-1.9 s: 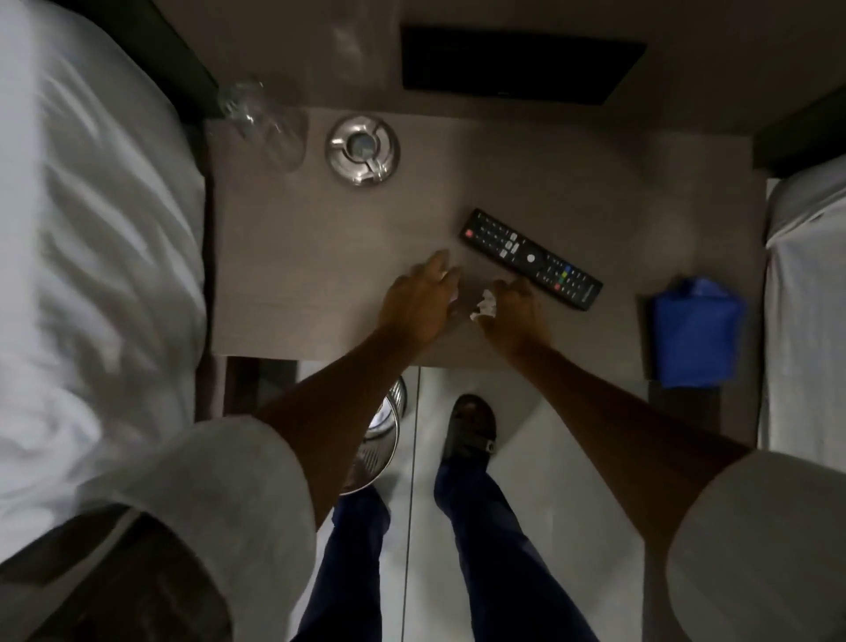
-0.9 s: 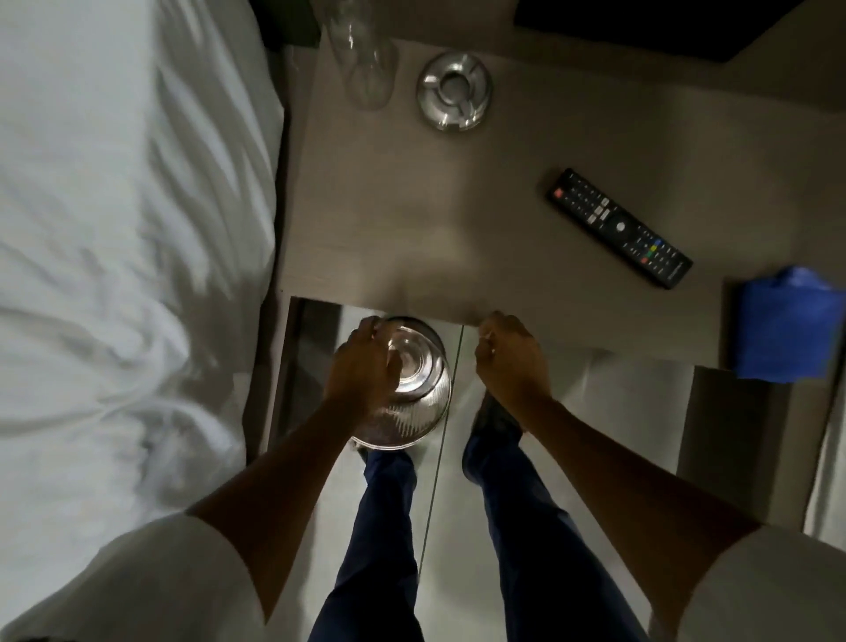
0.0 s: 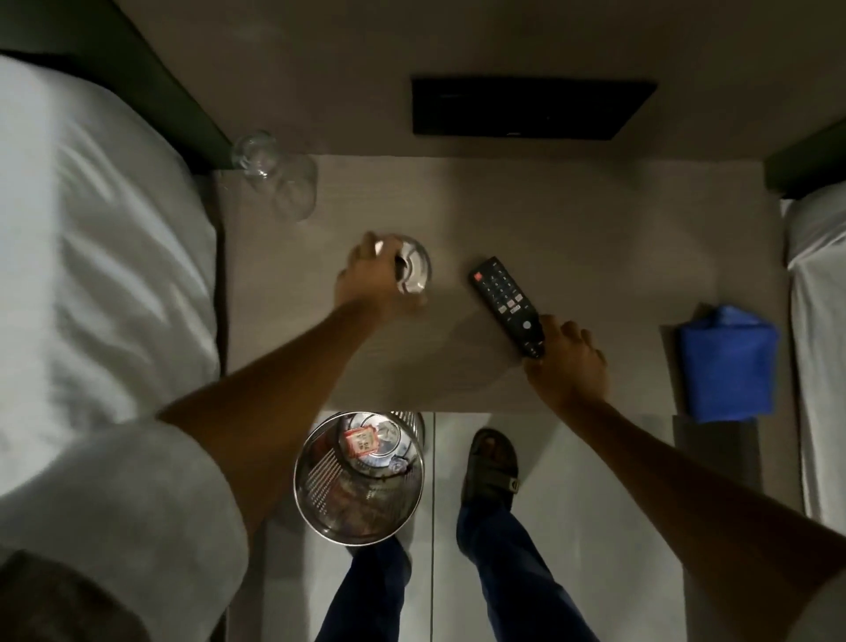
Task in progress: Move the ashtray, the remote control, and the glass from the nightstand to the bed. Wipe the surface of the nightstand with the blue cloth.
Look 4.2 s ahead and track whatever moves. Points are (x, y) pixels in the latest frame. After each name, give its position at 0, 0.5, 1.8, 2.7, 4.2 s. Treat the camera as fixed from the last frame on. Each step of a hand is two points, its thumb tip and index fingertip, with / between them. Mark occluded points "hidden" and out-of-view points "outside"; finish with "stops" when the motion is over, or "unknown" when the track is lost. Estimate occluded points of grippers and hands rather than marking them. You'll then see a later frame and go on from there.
round metal ashtray: (400, 266) (12, 371) outside outside hidden
black remote control: (521, 319) (222, 305) outside stops
clear drinking glass: (276, 175) (276, 175) (286, 186) outside hidden
left hand: (424, 299)/(400, 245) (103, 398)/outside (141, 277)/(149, 246) outside (485, 339)/(461, 295)
right hand: (527, 361)/(543, 319) (180, 373)/(208, 308) (268, 188)/(259, 159) outside (708, 362)/(753, 342)

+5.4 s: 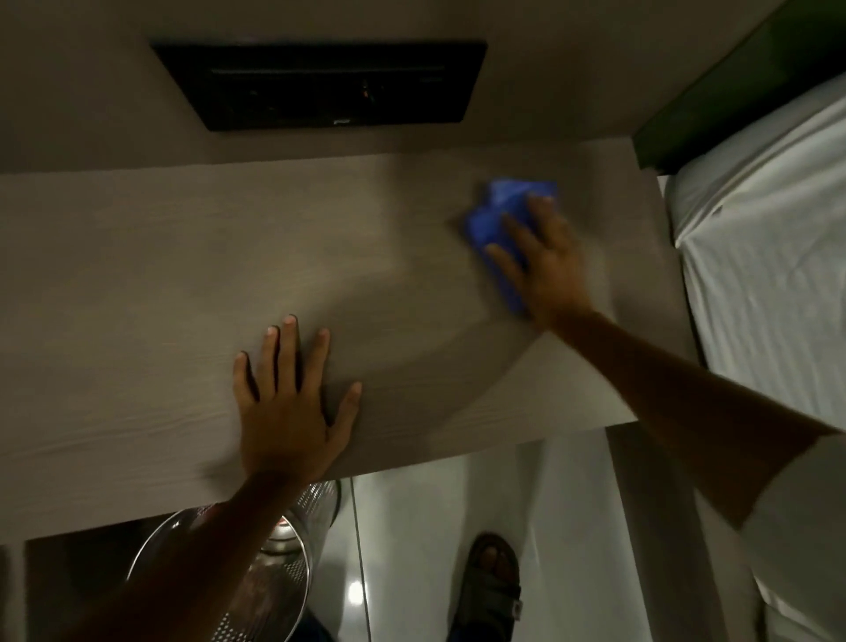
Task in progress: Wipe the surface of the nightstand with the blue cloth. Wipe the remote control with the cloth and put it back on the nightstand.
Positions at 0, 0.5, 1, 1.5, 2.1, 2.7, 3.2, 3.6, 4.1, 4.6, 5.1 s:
black remote control: outside outside outside outside outside outside outside outside outside (278, 384) (373, 363)
blue cloth: (512, 236) (361, 208) (54, 225) (337, 265) (134, 462) (352, 433) (289, 501) (104, 558) outside (283, 559) (457, 455)
left hand: (351, 384)/(314, 333) (352, 385)/(329, 337) (102, 423)/(63, 379) (75, 430)/(37, 383) (89, 581)/(18, 526) (26, 624)/outside outside outside outside (244, 396)/(280, 403) (371, 358)/(358, 368)
right hand: (497, 248)/(510, 224) (332, 233)/(349, 194) (34, 262)/(37, 212) (305, 289)/(336, 256) (146, 514)/(124, 469) (335, 447)/(402, 373) (248, 522)/(318, 434) (79, 576)/(109, 510) outside (332, 608)/(276, 553) (473, 481)/(452, 464)

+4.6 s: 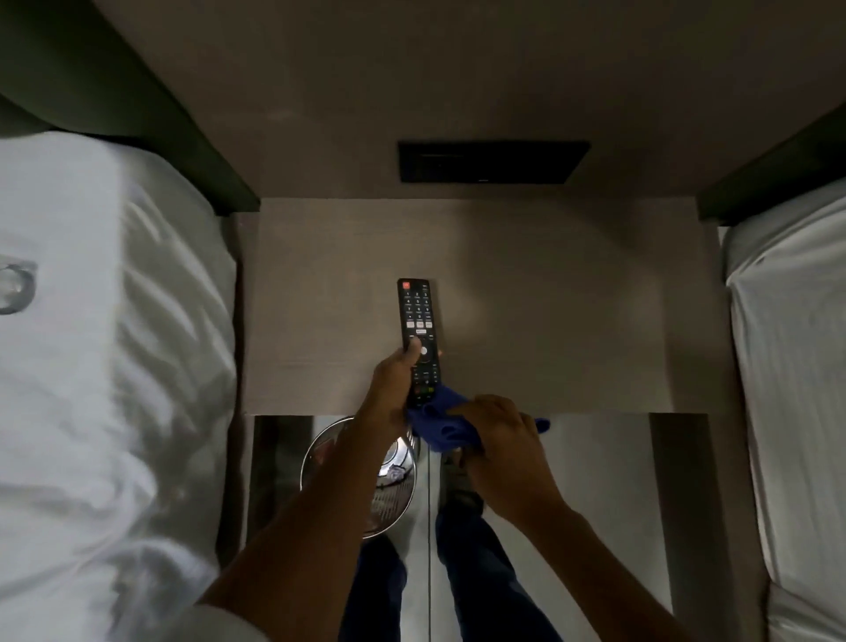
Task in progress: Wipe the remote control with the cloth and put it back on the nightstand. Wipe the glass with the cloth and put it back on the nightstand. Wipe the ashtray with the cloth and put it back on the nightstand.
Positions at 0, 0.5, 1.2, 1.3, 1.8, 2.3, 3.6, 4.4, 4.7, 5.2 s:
black remote control: (420, 344) (477, 341) (479, 331) stops
clear drinking glass: (13, 286) (13, 286) (13, 286) (13, 286) (52, 312) (185, 434) (298, 262) (293, 207) stops
blue cloth: (452, 421) (543, 395) (428, 382) (379, 378) (228, 380) (130, 389) (402, 304) (339, 322) (194, 385) (85, 440)
left hand: (420, 341)/(433, 351) (484, 335)/(472, 342) (264, 319)/(258, 286) (133, 303)/(118, 255) outside (130, 475)/(138, 407) (323, 270)/(320, 286) (248, 276)/(209, 243) outside outside
right hand: (476, 449)/(449, 417) (552, 412)/(540, 399) (433, 389)/(439, 364) (381, 379)/(394, 348) (229, 392)/(231, 370) (155, 405)/(139, 375) (421, 277)/(408, 266) (333, 305)/(357, 280) (191, 392)/(191, 347) (82, 455)/(86, 405)

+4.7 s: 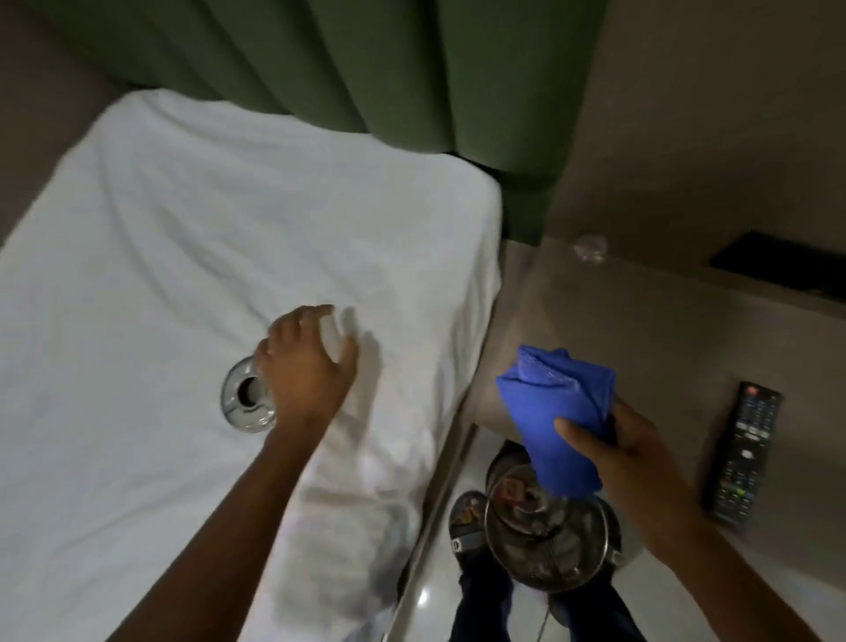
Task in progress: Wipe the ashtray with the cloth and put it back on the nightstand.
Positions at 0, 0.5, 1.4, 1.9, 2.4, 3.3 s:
round metal ashtray: (252, 393) (300, 397) (625, 411) (664, 317) (664, 298) (664, 298)
blue cloth: (558, 416) (464, 424) (696, 424) (775, 466) (835, 530) outside
left hand: (351, 332)/(332, 312) (271, 404)/(269, 396) (605, 410)/(607, 411) (648, 321)/(654, 320) (724, 364)/(709, 361) outside
right hand: (556, 421)/(561, 380) (463, 437)/(470, 395) (696, 478)/(684, 415) (780, 475)/(791, 447) outside outside

